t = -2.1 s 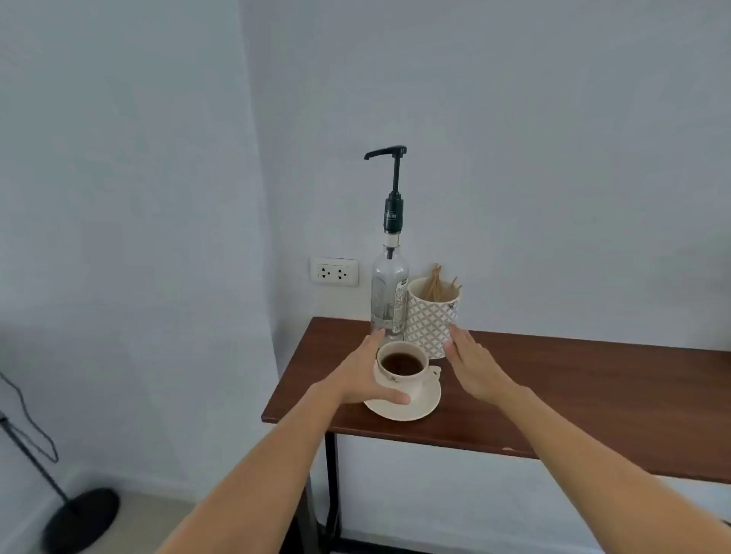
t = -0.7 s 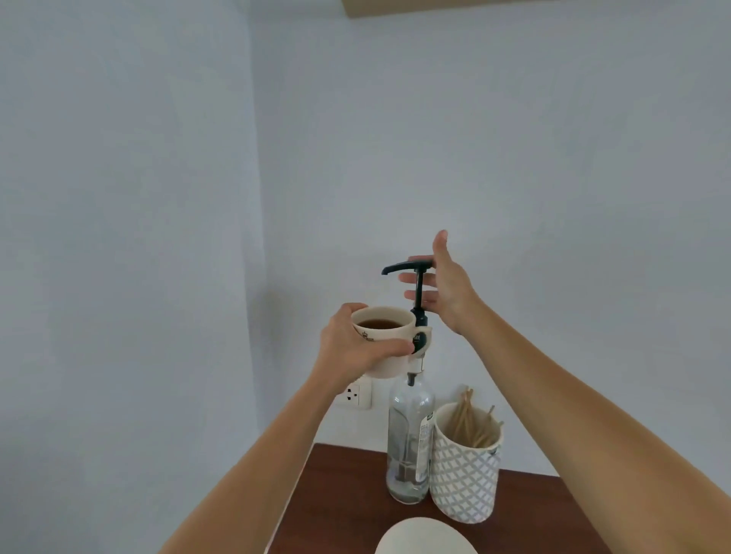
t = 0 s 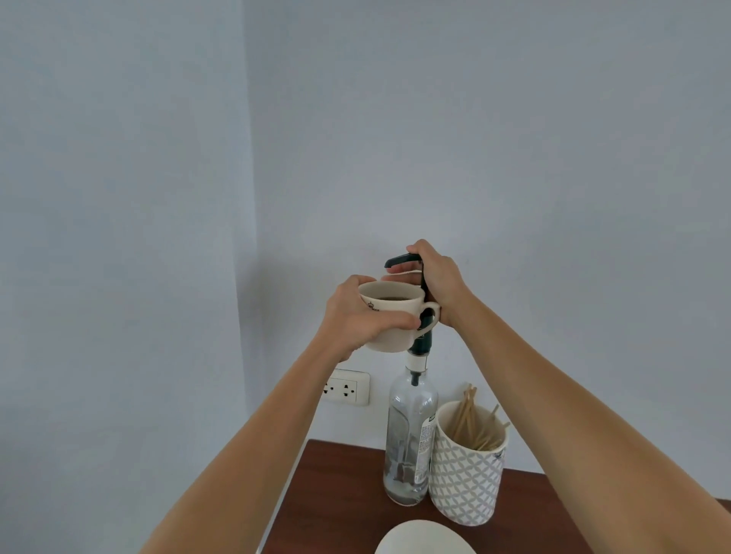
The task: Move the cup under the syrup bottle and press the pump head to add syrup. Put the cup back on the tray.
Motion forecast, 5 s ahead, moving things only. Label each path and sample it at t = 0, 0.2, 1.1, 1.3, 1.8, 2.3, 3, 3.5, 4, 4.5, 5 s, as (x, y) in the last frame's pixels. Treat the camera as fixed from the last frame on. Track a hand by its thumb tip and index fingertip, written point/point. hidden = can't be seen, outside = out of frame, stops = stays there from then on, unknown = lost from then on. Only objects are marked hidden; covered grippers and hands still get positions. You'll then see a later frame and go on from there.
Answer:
white cup: (392, 315) (392, 314) (393, 318) (394, 320) (394, 313) (393, 314) (393, 320) (395, 324) (424, 439) outside outside
left hand: (424, 321)/(385, 286) (422, 320)/(386, 285) (425, 324)/(388, 290) (426, 325)/(389, 292) (423, 319)/(389, 285) (424, 320)/(389, 285) (425, 324)/(390, 291) (428, 331)/(388, 292) (444, 476)/(411, 404) outside/(428, 515) outside/(429, 522)
right hand: (406, 253)/(393, 276) (407, 254)/(393, 275) (410, 260)/(399, 278) (410, 262)/(395, 279) (409, 254)/(395, 275) (410, 255)/(396, 276) (411, 263)/(398, 277) (441, 250)/(418, 296) (466, 411)/(438, 399) (472, 527)/(445, 511) (473, 539)/(451, 523)

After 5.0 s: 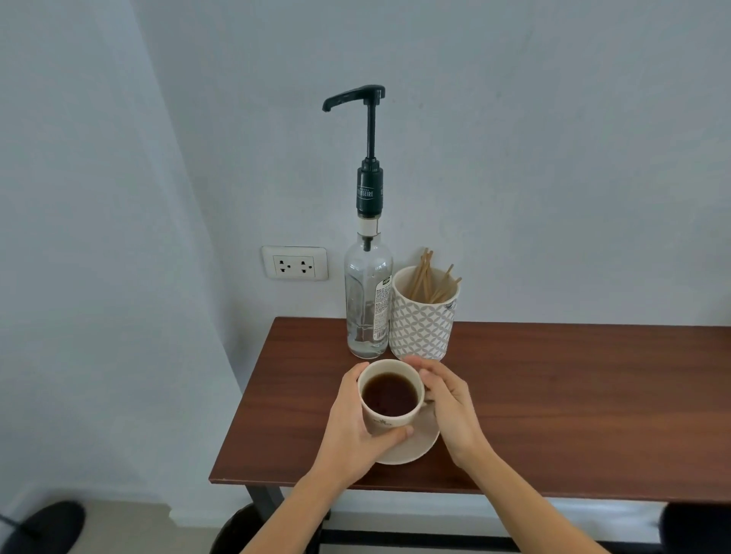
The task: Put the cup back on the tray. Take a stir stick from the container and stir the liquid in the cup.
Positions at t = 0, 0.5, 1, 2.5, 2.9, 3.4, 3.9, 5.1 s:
wooden stir stick: hidden (426, 277) (427, 267) (390, 363) (403, 349) (394, 372) (413, 345) (398, 349)
right hand: (424, 372)/(404, 363) (421, 257)/(441, 267) (424, 238)/(426, 246) (387, 338)/(387, 358) (395, 329)/(398, 349) (388, 338)/(391, 360) (401, 321)/(409, 342) (392, 331)/(396, 350)

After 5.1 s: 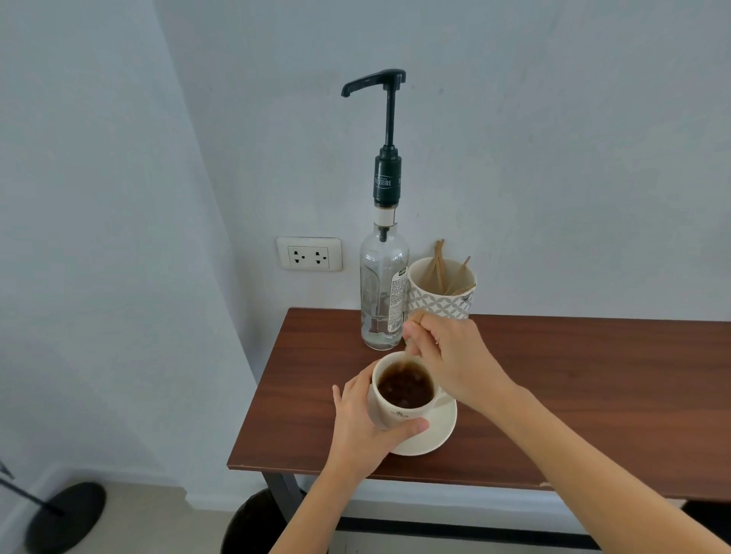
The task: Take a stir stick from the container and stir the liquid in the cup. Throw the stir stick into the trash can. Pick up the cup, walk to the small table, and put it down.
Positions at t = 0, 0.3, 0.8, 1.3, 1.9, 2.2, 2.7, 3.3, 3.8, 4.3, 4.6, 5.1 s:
wooden stir stick: (410, 342) (405, 341) (408, 361) (429, 335) (452, 320) (474, 301) (283, 424) (254, 532) (254, 532) hidden hidden hidden
left hand: (432, 416)/(396, 360) (432, 417)/(395, 359) (431, 417)/(396, 359) (430, 416)/(397, 360) (435, 423)/(403, 355) (283, 361)/(257, 327) (154, 340)/(143, 313) (157, 342)/(147, 314) (219, 336)/(209, 304) (392, 411)/(370, 346) (391, 399)/(383, 348) (388, 432)/(375, 366)
right hand: (410, 322)/(413, 342) (404, 322)/(408, 342) (408, 329)/(413, 351) (443, 302)/(436, 324) (480, 298)/(465, 317) (486, 277)/(459, 296) (176, 394)/(165, 405) (200, 430)/(208, 426) (269, 378)/(268, 380) (452, 390)/(440, 377) (450, 382)/(434, 385) (452, 403)/(444, 400)

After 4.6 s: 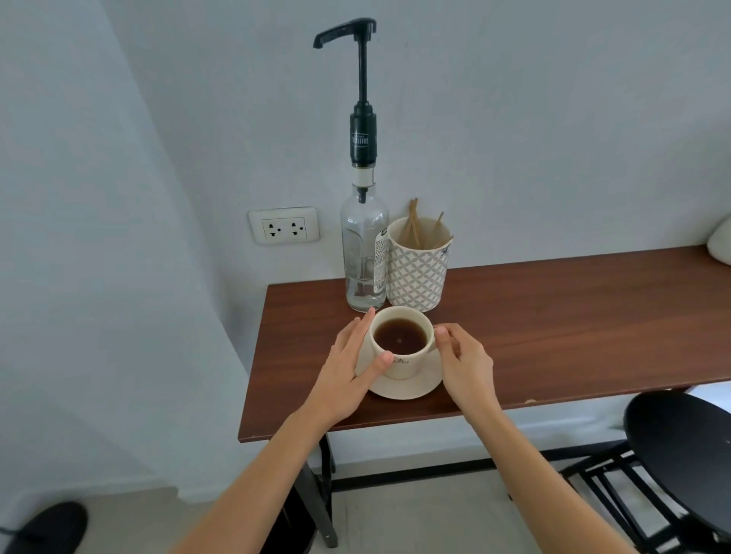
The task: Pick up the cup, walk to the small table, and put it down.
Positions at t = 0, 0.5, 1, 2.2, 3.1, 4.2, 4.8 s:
white cup: (402, 342) (402, 342) (396, 360) (373, 505) hidden hidden hidden
white saucer: (400, 361) (399, 366) (397, 379) (372, 506) hidden hidden hidden
left hand: (392, 349)/(375, 306) (390, 382)/(367, 325) (383, 398)/(370, 339) outside/(309, 509) unknown
right hand: (442, 327)/(427, 333) (444, 346)/(435, 346) (422, 390)/(438, 375) (425, 525)/(409, 452) unknown

